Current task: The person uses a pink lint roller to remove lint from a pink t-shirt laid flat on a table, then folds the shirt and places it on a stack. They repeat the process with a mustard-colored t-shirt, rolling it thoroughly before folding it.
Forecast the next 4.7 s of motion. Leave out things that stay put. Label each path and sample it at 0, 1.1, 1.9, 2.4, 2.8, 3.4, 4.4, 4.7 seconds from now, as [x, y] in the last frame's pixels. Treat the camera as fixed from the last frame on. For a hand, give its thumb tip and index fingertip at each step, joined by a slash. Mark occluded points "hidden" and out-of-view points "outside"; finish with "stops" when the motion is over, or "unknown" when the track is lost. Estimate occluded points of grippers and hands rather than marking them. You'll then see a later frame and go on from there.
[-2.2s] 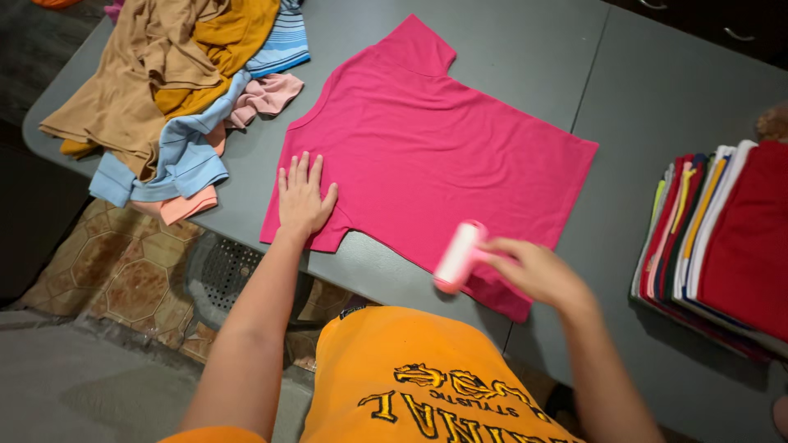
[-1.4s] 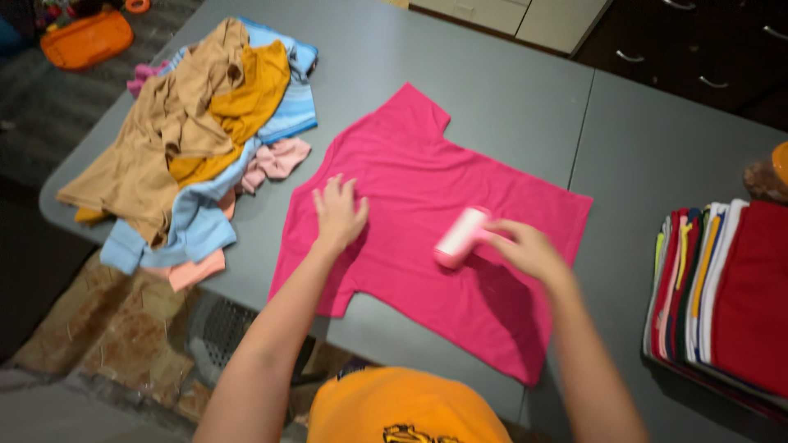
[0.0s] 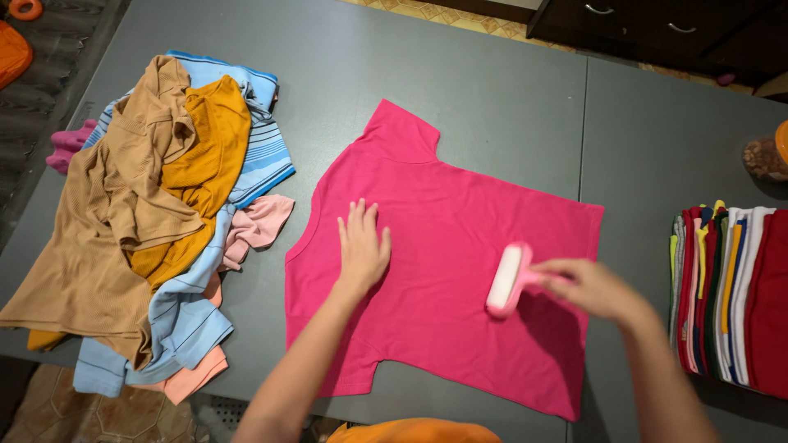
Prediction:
pink lint roller: [515, 279] [414, 195] [449, 172] [493, 187] [522, 203] [397, 211] [555, 296] [606, 335]
left hand: [386, 230]/[372, 206] [383, 239]/[360, 204] [416, 236]/[394, 202] [419, 236]/[398, 203] [419, 236]/[397, 203] [359, 209]/[365, 192] [457, 301]/[447, 273] [453, 292]/[450, 273]
right hand: [542, 276]/[532, 267] [435, 191]/[429, 183] [469, 171]/[462, 163] [519, 189]/[510, 180] [554, 208]/[541, 193] [416, 213]/[412, 199] [589, 306]/[574, 293] [650, 349]/[631, 334]

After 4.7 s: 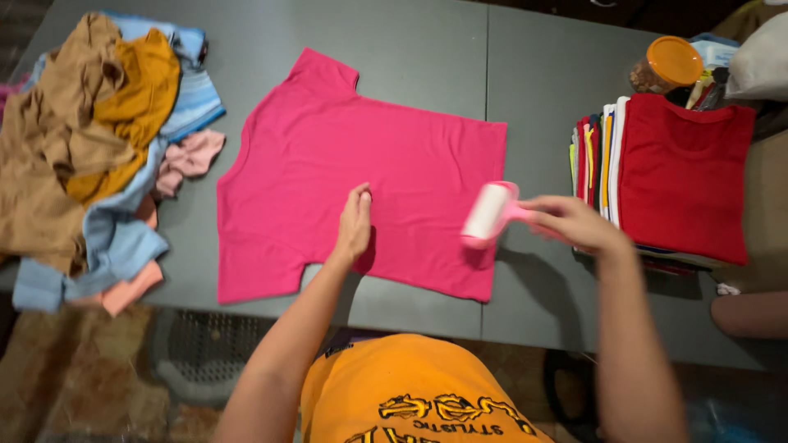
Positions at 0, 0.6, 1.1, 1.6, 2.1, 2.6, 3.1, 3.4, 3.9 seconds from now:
pink lint roller: [496, 214] [502, 253] [485, 249] [439, 262] [448, 266] [515, 230] [483, 217] [531, 229] [459, 151]
left hand: [365, 195]/[367, 185] [391, 225]/[385, 212] [395, 229]/[387, 218] [390, 225]/[388, 218] [393, 226]/[389, 220] [465, 275]/[445, 241] [502, 327]/[506, 297] [494, 302]/[494, 294] [440, 266]/[445, 256]
right hand: [528, 215]/[518, 210] [521, 248]/[513, 241] [511, 250]/[499, 240] [457, 259]/[449, 246] [473, 263]/[464, 250] [540, 237]/[527, 223] [509, 218]/[498, 208] [553, 250]/[544, 226] [452, 166]/[466, 144]

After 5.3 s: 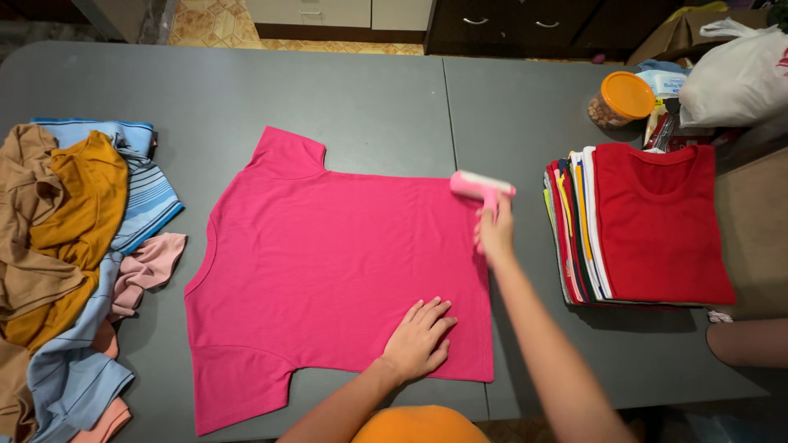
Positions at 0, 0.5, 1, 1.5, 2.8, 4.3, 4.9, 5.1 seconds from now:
pink lint roller: [485, 193] [486, 239] [442, 258] [425, 215] [438, 254] [480, 240] [399, 226] [442, 230]
left hand: [446, 343]/[452, 320] [447, 343]/[454, 320] [409, 320]/[402, 288] [409, 317]/[392, 281] [350, 269]/[327, 241] [308, 255]/[295, 232] stops
right hand: [489, 209]/[493, 191] [492, 263]/[492, 244] [446, 287]/[452, 260] [428, 237]/[433, 214] [475, 243]/[481, 264] [489, 217]/[503, 225] [423, 207]/[431, 217] [466, 209]/[479, 227]

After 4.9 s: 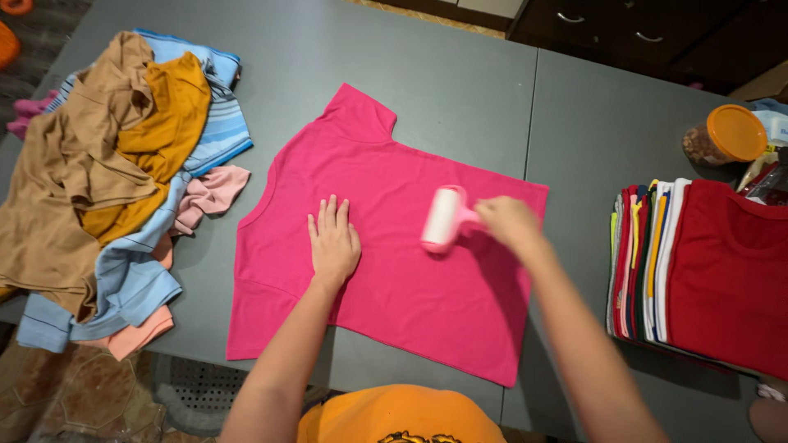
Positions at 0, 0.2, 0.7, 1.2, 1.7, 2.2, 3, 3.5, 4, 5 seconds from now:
pink lint roller: [449, 219] [494, 233] [467, 223] [482, 226] [408, 178] [533, 217] [544, 230] [415, 236] [396, 225] [411, 287]
left hand: [351, 227]/[344, 202] [350, 228]/[342, 202] [350, 227]/[342, 202] [349, 228]/[341, 203] [351, 227]/[342, 202] [352, 231]/[343, 205] [346, 234]/[336, 209] [341, 233]/[336, 210] [344, 238]/[330, 210] [319, 256]/[313, 232]
right hand: [480, 205]/[484, 217] [525, 216]/[533, 237] [497, 210]/[503, 227] [512, 216]/[518, 234] [437, 163]/[445, 173] [566, 200]/[574, 220] [576, 222]/[579, 245] [435, 241]/[436, 225] [410, 227]/[418, 216] [421, 284]/[424, 269]

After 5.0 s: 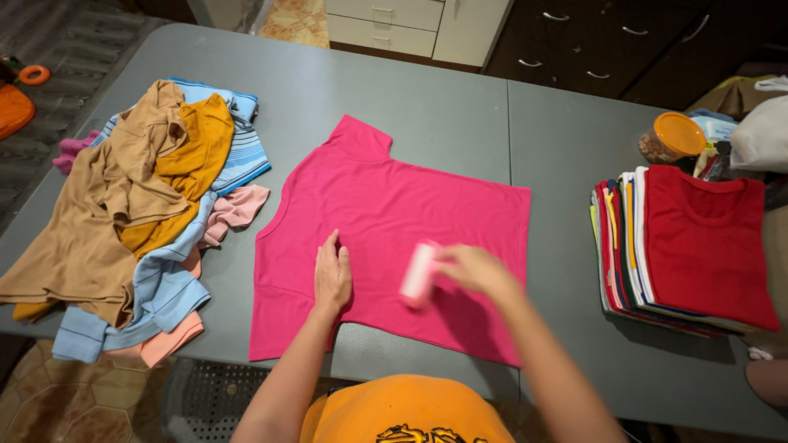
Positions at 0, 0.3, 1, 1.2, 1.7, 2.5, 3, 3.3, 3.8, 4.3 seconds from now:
pink lint roller: [426, 273] [458, 287] [434, 290] [337, 262] [433, 297] [496, 322] [572, 271] [581, 264] stops
pink t-shirt: [390, 249] [390, 249] [390, 249] [390, 249] [390, 249] [390, 249] [390, 249] [390, 249] [398, 238] [408, 252]
left hand: [342, 249]/[335, 231] [349, 249]/[341, 232] [314, 282]/[299, 264] [306, 282]/[294, 265] [268, 311]/[241, 295] [368, 267]/[359, 244] [412, 290]/[410, 272] [345, 293]/[338, 276] [272, 318]/[258, 317] [262, 238]/[253, 223]
right hand: [436, 267]/[436, 257] [469, 285]/[469, 271] [450, 290]/[449, 276] [356, 263]/[356, 250] [441, 293]/[439, 278] [527, 326]/[518, 314] [571, 295]/[581, 289] [541, 314]/[568, 286] [511, 350]/[506, 339] [555, 297]/[556, 288]

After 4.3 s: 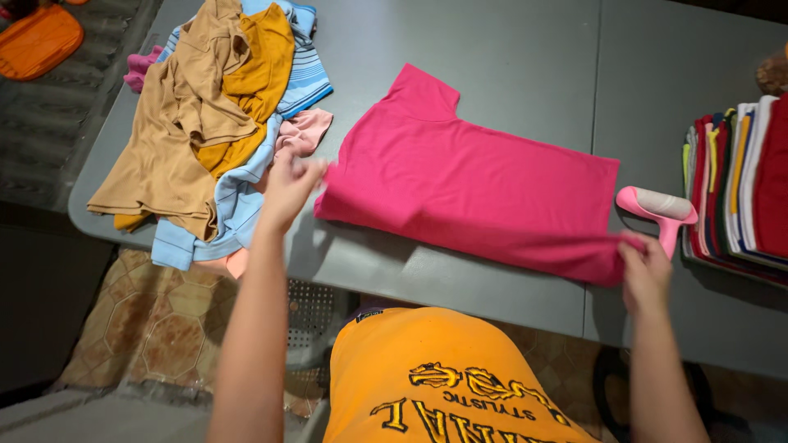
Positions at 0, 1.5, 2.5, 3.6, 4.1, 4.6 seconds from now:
pink t-shirt: [463, 191] [459, 196] [453, 201] [468, 215] [463, 227] [462, 224]
left hand: [322, 166]/[312, 151] [316, 207]/[305, 184] [412, 130]/[403, 115] [331, 205]/[345, 188] [384, 170]/[367, 145] [497, 249]/[492, 210]
right hand: [621, 245]/[623, 236] [600, 273]/[623, 267] [576, 169]/[591, 156] [598, 237]/[598, 227] [602, 223]/[613, 213] [597, 229]/[617, 237]

